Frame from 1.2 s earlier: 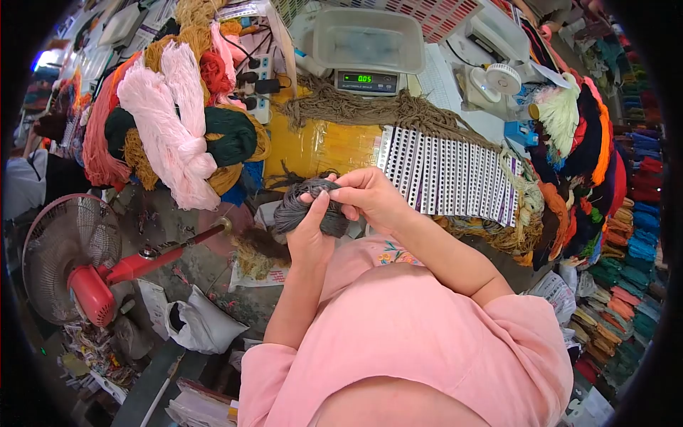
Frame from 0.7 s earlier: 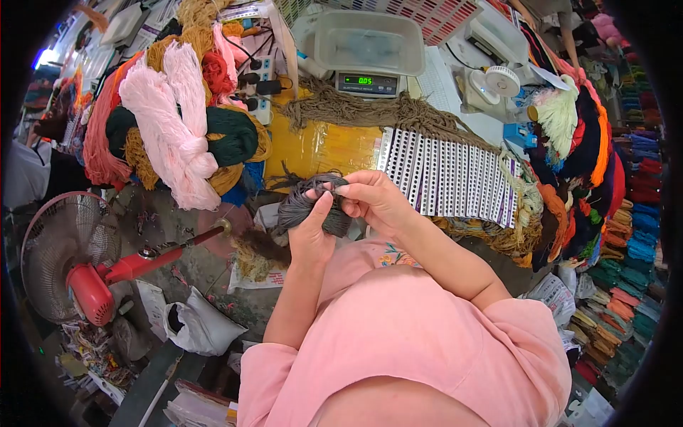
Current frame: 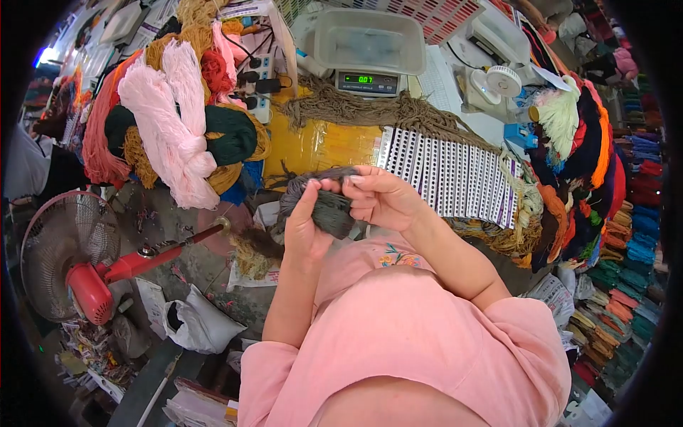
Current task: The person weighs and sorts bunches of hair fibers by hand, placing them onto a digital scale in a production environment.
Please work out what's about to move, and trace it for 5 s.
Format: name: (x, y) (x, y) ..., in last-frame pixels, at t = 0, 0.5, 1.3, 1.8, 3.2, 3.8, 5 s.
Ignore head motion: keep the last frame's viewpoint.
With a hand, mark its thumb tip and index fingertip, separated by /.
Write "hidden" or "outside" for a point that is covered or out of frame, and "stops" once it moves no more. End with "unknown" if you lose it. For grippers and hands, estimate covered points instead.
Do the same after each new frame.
large dark gray yarn bundle: (316, 207) (258, 224) (236, 301) (280, 234) (318, 209) (310, 221) (324, 218)
small bunch of dark gray yarn: (339, 173) (393, 129) (413, 47) (361, 36) (373, 47) stops
thin dark gray yarn strand: hidden hidden hidden hidden hidden (334, 201) (348, 202)
left hand: (308, 187)/(320, 183) (187, 275)/(183, 270) (203, 305)/(206, 304) (242, 274)/(251, 276) (327, 198)/(345, 193) (320, 205)/(335, 195) (336, 205)/(347, 195)
right hand: (358, 176)/(347, 177) (475, 79)/(472, 82) outside (399, 48)/(401, 49) (356, 203)/(353, 206) (353, 201)/(343, 203) (365, 201)/(358, 204)

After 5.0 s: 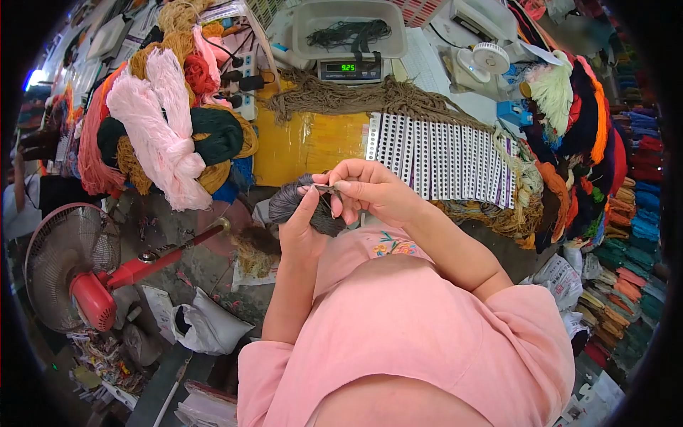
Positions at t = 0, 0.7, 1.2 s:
large dark gray yarn bundle: (301, 205) (299, 193) (265, 224)
thin dark gray yarn strand: (323, 187) (324, 182) (424, 124)
left hand: (311, 191)/(323, 181) (315, 180)/(320, 174) (210, 265)/(209, 267)
right hand: (341, 184)/(334, 188) (335, 185)/(329, 188) (486, 68)/(485, 69)

